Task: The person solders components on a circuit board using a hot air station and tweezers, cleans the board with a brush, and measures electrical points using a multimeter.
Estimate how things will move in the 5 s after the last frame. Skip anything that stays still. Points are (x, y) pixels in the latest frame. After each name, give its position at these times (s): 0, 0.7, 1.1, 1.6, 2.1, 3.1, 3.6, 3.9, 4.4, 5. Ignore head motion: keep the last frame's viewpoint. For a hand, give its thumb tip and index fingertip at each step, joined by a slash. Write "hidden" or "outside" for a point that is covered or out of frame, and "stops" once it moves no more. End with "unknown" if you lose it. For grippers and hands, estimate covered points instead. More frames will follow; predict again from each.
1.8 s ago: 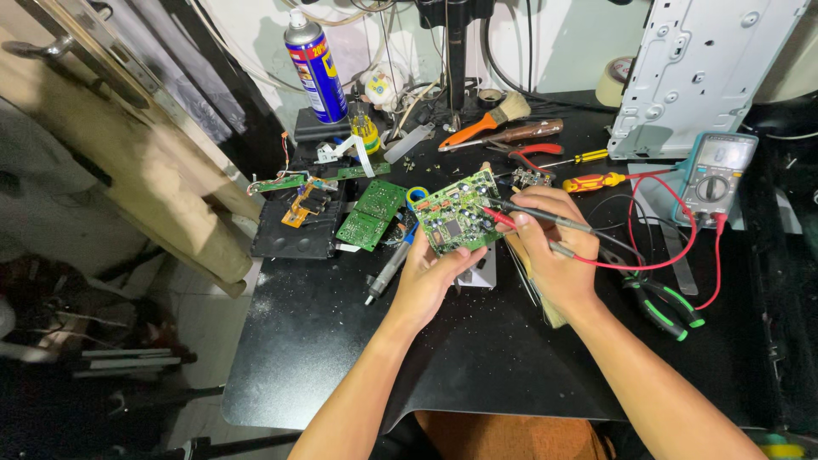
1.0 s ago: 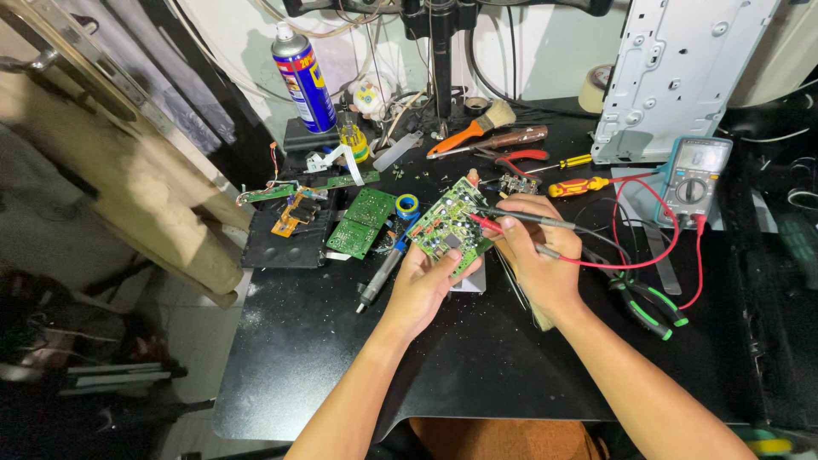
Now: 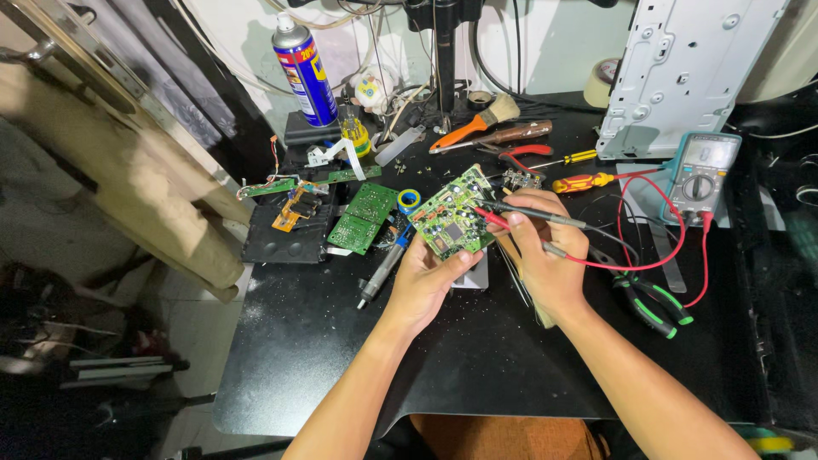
green circuit board with components: (456, 217) (451, 209) (451, 208) (449, 209) (442, 207) stops
left hand: (467, 254)/(459, 216) (458, 250)/(446, 219) (438, 234)/(428, 218) (430, 228)/(418, 200) (424, 226)/(410, 194) (422, 229)/(412, 196) (422, 229)/(413, 197) (419, 228)/(409, 195) (419, 228)/(409, 196) (413, 222)/(402, 189)

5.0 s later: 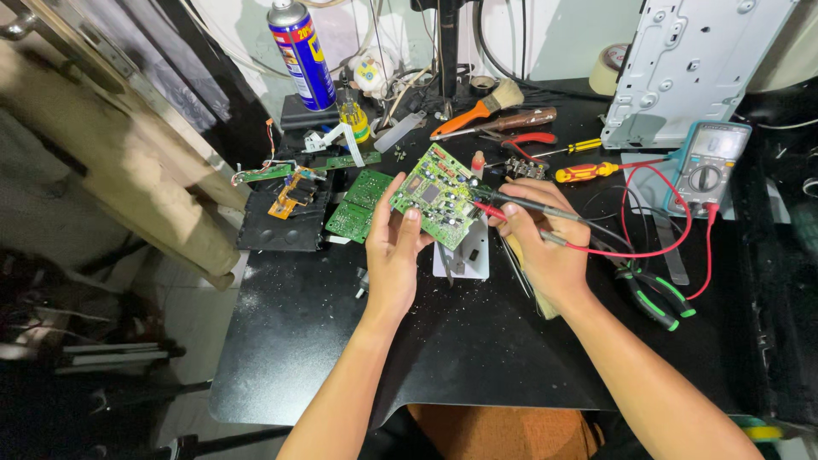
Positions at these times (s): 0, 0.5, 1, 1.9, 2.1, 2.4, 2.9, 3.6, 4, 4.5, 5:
red and black multimeter probes: (523, 213) (520, 215) (515, 218) (513, 220) (513, 221) (512, 221) (511, 225) (510, 223) (509, 224) (507, 228) (506, 232)
right hand: (509, 207)/(502, 192) (504, 209)/(500, 194) (501, 216)/(497, 198) (498, 217)/(493, 203) (498, 217)/(491, 202) (499, 219)/(491, 206) (496, 221)/(489, 207) (496, 223)/(486, 208) (494, 223)/(486, 209) (492, 230)/(484, 215) (488, 232)/(480, 218)

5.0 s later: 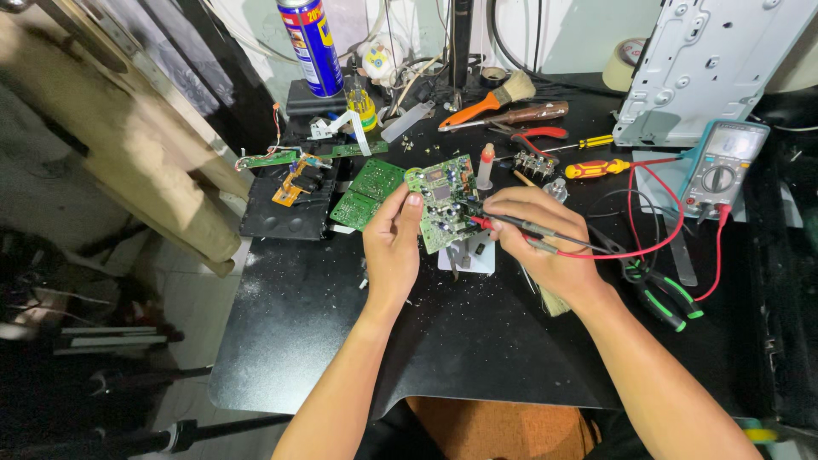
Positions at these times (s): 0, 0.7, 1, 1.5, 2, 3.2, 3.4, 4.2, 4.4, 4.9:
green circuit board with components: (446, 203) (446, 203) (446, 204) (448, 202) (446, 184) (445, 179) stops
red and black multimeter probes: (518, 226) (515, 229) (514, 228) (516, 228) (596, 175) (635, 171) (634, 175) (607, 208) stops
left hand: (417, 199)/(418, 179) (424, 204)/(422, 185) (428, 205)/(425, 183) (427, 201)/(426, 181) (406, 190)/(401, 171) (405, 192)/(400, 170) (405, 192)/(401, 169) (420, 200)/(402, 179) stops
right hand: (499, 226)/(491, 211) (495, 227)/(488, 209) (495, 227)/(488, 210) (496, 226)/(489, 208) (591, 165)/(577, 153) (606, 167)/(635, 153) (606, 172)/(634, 168) (505, 242)/(517, 234) (507, 243)/(521, 233) (510, 241)/(503, 228)

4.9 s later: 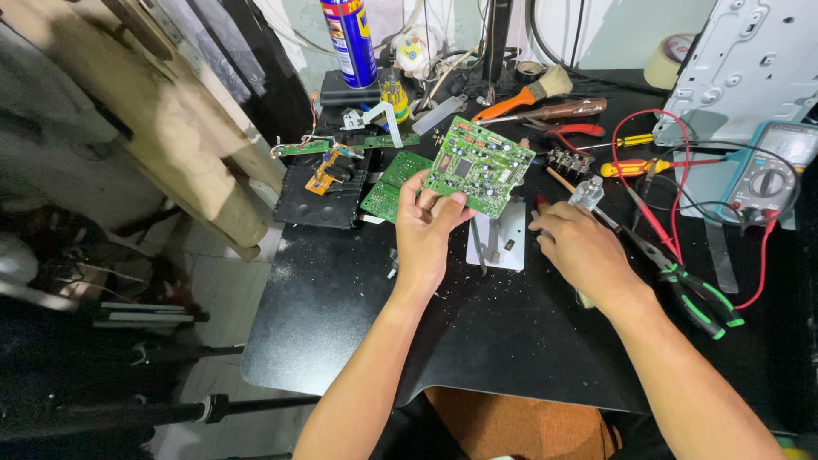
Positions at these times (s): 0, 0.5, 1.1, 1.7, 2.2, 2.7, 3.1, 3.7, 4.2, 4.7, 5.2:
green circuit board with components: (478, 166) (476, 167) (473, 167) (473, 167) (473, 167) (473, 168) (464, 175) (495, 191) (503, 196) stops
metal tweezers: (569, 286) (564, 253) (558, 213) (551, 208) (543, 212) (547, 209) (603, 171) (588, 174) (586, 177) stops
small black chip: (509, 245) (509, 245) (509, 245) (509, 245) (505, 249) (504, 247) (539, 179) (526, 179) (516, 180) stops
left hand: (459, 195)/(437, 170) (458, 196)/(438, 168) (454, 193)/(435, 168) (453, 194)/(434, 169) (455, 194)/(437, 168) (454, 195)/(437, 169) (464, 201)/(440, 182) (496, 219)/(477, 187) (503, 225)/(480, 191) stops
right hand: (541, 239)/(535, 226) (549, 250)/(550, 224) (561, 207)/(554, 191) (560, 198)/(562, 182) (552, 201)/(553, 183) (557, 197)/(560, 187) (632, 165)/(633, 160) (614, 169)/(616, 171) (610, 171)/(616, 169) (607, 172)/(615, 170) (595, 177)/(612, 167)

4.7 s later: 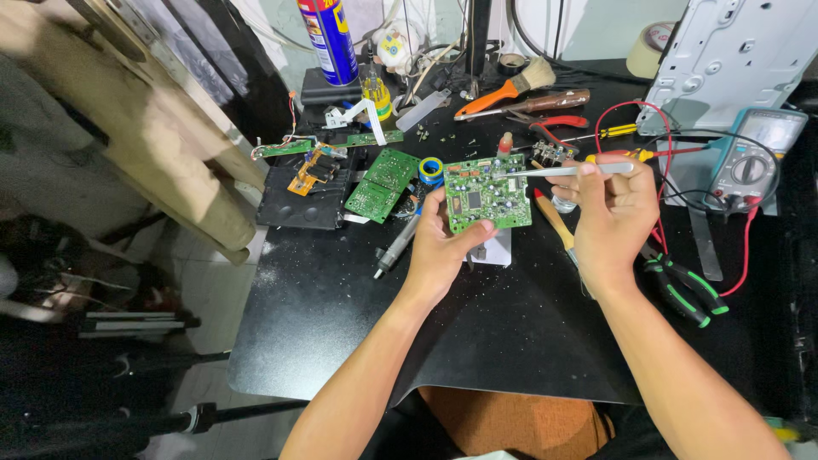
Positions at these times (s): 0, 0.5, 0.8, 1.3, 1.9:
metal tweezers: (566, 171) (562, 174) (559, 175) (610, 165) (596, 166)
left hand: (489, 222)/(466, 188) (488, 223)/(466, 192) (486, 222)/(466, 190) (482, 219)/(470, 185) (463, 204)/(453, 175)
right hand: (589, 166)/(597, 163) (577, 171)/(594, 161) (574, 175)/(592, 161) (638, 166)/(647, 161) (576, 170)/(582, 162)

